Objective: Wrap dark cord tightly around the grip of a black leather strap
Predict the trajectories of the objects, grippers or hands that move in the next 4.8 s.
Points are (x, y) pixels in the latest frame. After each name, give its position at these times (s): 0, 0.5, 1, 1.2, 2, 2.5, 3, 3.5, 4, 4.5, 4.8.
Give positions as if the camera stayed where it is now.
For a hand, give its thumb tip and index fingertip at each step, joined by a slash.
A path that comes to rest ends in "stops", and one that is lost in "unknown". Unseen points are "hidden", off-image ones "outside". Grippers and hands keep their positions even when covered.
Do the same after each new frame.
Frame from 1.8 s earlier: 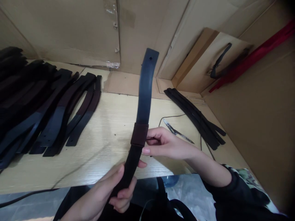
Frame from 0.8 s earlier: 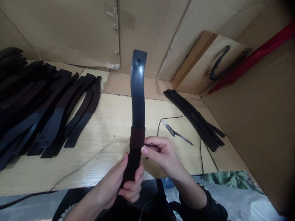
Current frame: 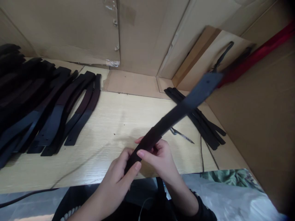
curved black leather strap: (154, 135) (158, 143) (167, 142) (168, 142) (172, 138) (166, 139) (172, 134) (174, 141) (172, 138) (177, 140) (176, 149)
thin dark cord: (158, 141) (158, 125) (157, 125) (156, 128) (166, 123) (173, 122) (174, 123) (174, 124) (172, 128) (176, 124) (170, 128)
left hand: (140, 160)/(139, 162) (141, 171)/(143, 167) (138, 176)/(140, 168) (145, 179)/(140, 172) (135, 174)/(136, 170) (138, 175)/(141, 173) (135, 171)/(140, 165) (139, 169)/(141, 168) (142, 170)/(142, 166) (141, 168)/(141, 163) (142, 170)/(143, 188)
right hand: (134, 153)/(135, 144) (146, 148)/(143, 143) (150, 142)/(152, 146) (154, 137)/(155, 146) (155, 135)/(158, 144) (161, 130)/(161, 140) (162, 130)/(161, 140) (159, 134)/(159, 143) (162, 134)/(161, 139) (157, 137)/(158, 142) (163, 149)/(162, 153)

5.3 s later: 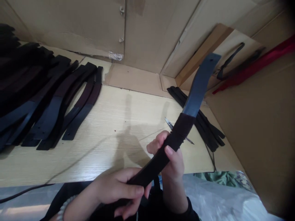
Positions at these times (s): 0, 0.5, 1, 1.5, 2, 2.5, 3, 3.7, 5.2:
curved black leather strap: (172, 144) (174, 139) (171, 138) (174, 136) (169, 134) (176, 137) (174, 144) (171, 135) (167, 139)
thin dark cord: (172, 133) (177, 136) (173, 136) (175, 136) (172, 133) (186, 124) (182, 127) (173, 135) (186, 125)
left hand: (149, 180)/(142, 189) (149, 178)/(148, 186) (147, 167)/(146, 175) (145, 166)/(146, 166) (143, 163)/(140, 157) (142, 165)/(143, 154) (143, 164)/(148, 176) (142, 160)/(140, 157) (147, 166)/(141, 183)
right hand: (166, 143)/(159, 145) (164, 137)/(158, 143) (163, 139)/(158, 141) (157, 146)/(157, 140) (151, 138)/(153, 141) (149, 141)/(155, 146) (158, 150)/(156, 151) (138, 146)/(148, 140) (148, 141)/(155, 143)

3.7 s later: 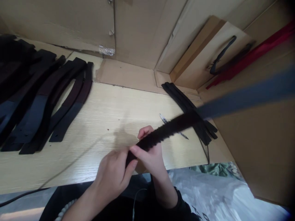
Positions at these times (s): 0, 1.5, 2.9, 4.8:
curved black leather strap: (164, 132) (160, 136) (160, 132) (174, 144)
thin dark cord: (165, 131) (179, 121) (183, 119) (180, 123)
left hand: (135, 158)/(134, 155) (139, 165)/(135, 182) (129, 161)/(128, 157) (130, 169)/(126, 169)
right hand: (130, 144)/(140, 138) (140, 140)/(148, 141) (153, 133)/(146, 135) (142, 154)/(151, 151)

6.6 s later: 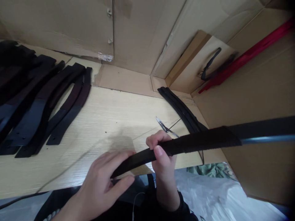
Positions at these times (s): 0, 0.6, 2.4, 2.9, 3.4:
curved black leather strap: (177, 146) (179, 159) (182, 152) (184, 147) (186, 152)
left hand: (129, 170)/(134, 159) (129, 168)/(139, 181) (129, 169)/(133, 179) (129, 159)/(125, 160) (126, 159)/(124, 158)
right hand: (156, 150)/(152, 152) (167, 178)/(161, 167) unknown

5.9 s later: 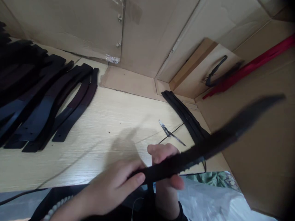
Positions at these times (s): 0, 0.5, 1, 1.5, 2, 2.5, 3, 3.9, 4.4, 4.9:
curved black leather strap: (184, 161) (185, 164) (178, 158) (175, 147) (174, 146) (175, 145) (173, 142) (170, 138) (181, 152) (184, 155)
thin dark cord: (171, 134) (170, 134) (169, 134) (173, 131) (180, 128) (180, 129) (178, 136) (169, 139) (180, 130) (178, 131)
left hand: (143, 172)/(145, 178) (143, 170)/(144, 191) (145, 176)/(138, 181) (145, 173)/(142, 168) (139, 179)/(137, 178) (137, 174)/(139, 165) (135, 176)/(135, 182) (132, 168)/(136, 166) (130, 174)/(137, 166) (137, 172)/(134, 166)
right hand: (178, 191)/(156, 165) (168, 195)/(154, 174) (154, 185)/(153, 169) (149, 184)/(148, 157) (168, 154)/(165, 146) (162, 154)/(157, 150) (173, 142)/(162, 142) (157, 148)/(150, 148) (160, 162)/(157, 150) (158, 157)/(160, 158)

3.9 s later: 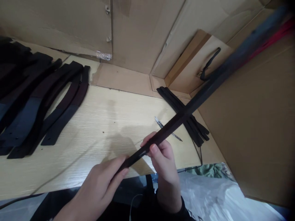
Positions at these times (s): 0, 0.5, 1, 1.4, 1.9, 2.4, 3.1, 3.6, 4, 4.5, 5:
curved black leather strap: (163, 134) (174, 148) (177, 150) (183, 162) (186, 156) (187, 157) (186, 157) (190, 167) (190, 166) (187, 162) (187, 161)
thin dark cord: (161, 136) (172, 126) (170, 127) (169, 129) (168, 130) (168, 129) (170, 129) (169, 131) stops
left hand: (126, 167)/(130, 165) (124, 174)/(131, 165) (131, 172)/(128, 165) (129, 170)/(129, 164) (133, 170)/(131, 173) (130, 162)/(125, 159) (126, 159)/(126, 162) (131, 165)/(132, 151) (129, 164)/(128, 160) (126, 162)/(128, 161) (130, 156)/(126, 158)
right hand: (149, 146)/(142, 147) (151, 160)/(150, 147) (150, 155)/(153, 156) (144, 167)/(148, 157) (153, 159)/(152, 162) (153, 156)/(151, 159) (152, 168)/(148, 156) (144, 174)/(149, 168) (148, 171)/(150, 162) (154, 172)/(150, 163) (154, 165)/(149, 157)

